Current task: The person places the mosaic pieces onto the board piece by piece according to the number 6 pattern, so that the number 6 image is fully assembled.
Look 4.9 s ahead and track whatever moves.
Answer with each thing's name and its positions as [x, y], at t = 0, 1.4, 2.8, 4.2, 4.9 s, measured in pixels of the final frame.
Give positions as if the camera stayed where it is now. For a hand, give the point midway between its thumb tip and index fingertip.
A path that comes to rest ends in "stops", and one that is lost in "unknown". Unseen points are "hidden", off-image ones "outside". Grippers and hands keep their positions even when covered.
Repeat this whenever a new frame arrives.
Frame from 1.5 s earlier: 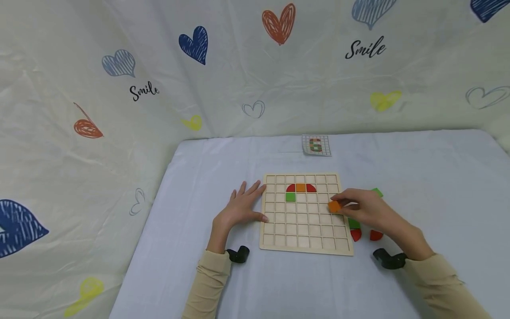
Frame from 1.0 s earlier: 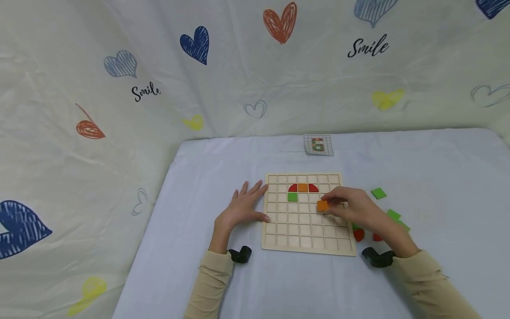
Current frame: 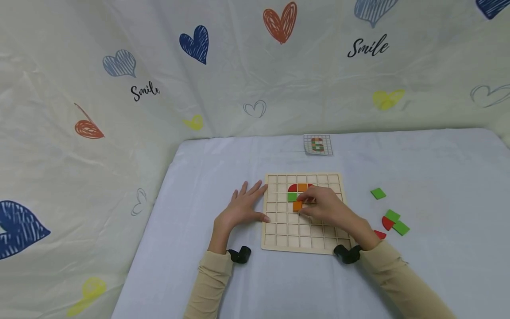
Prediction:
right hand: [307, 208] [304, 210] [365, 209] [385, 194] [379, 195]

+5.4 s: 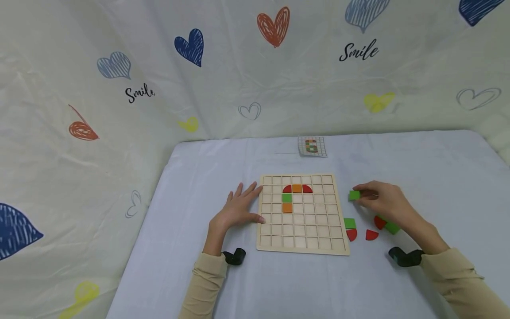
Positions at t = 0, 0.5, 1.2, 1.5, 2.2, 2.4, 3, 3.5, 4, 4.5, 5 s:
green square tile: [354, 195] [342, 198] [317, 201] [309, 203] [301, 206] stops
right hand: [364, 197] [351, 201] [325, 203] [316, 206] [307, 208] [306, 209] [305, 210] [307, 210] [311, 209] [329, 211] [345, 217]

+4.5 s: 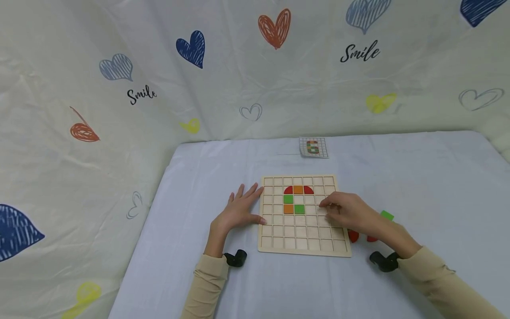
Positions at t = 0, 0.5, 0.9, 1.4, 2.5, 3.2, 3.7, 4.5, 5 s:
red quarter-circle tile: [371, 238] [371, 238] [371, 238] [371, 238] [369, 232] [349, 217] [333, 210] [315, 208] [311, 209]
right hand: [331, 212] [346, 219] [357, 225] [371, 233] [372, 237] [355, 221] [338, 214] [319, 207] [315, 208]

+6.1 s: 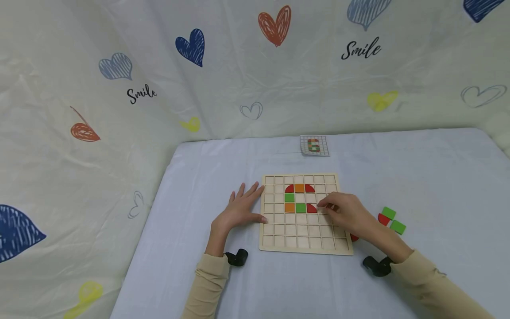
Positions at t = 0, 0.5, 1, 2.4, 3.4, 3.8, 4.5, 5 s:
green square tile: [389, 213] [389, 213] [389, 213] [388, 213] [370, 208] [357, 209] [330, 216] [316, 217]
right hand: [329, 210] [357, 212] [382, 215] [394, 217] [379, 209] [367, 212] [338, 219] [323, 218]

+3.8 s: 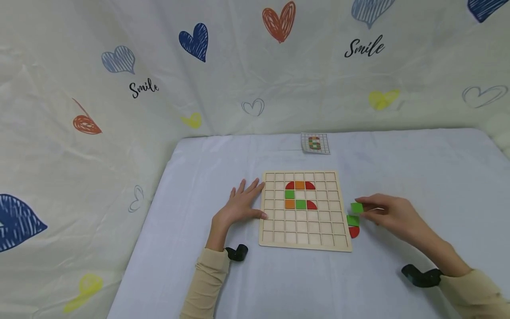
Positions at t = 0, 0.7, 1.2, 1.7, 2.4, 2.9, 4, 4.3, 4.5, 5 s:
green square tile: [357, 207] [330, 214] [316, 214] stops
right hand: [367, 209] [338, 216] [323, 216] [319, 217] [325, 216] [342, 218] [389, 221] [386, 222] [383, 222] [379, 222]

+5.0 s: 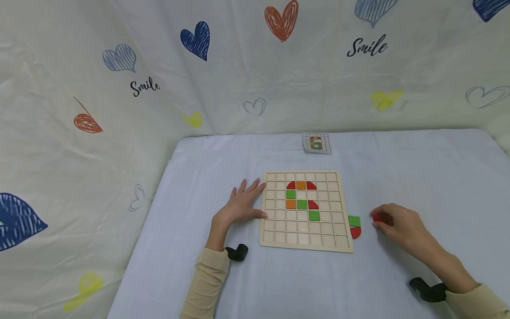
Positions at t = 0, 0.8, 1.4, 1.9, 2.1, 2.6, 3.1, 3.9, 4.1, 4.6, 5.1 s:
red quarter-circle tile: [378, 218] [349, 218] [327, 225] [318, 226] stops
right hand: [381, 223] [357, 220] [332, 227] [321, 226] [323, 227] [323, 228] [339, 224] [361, 223] stops

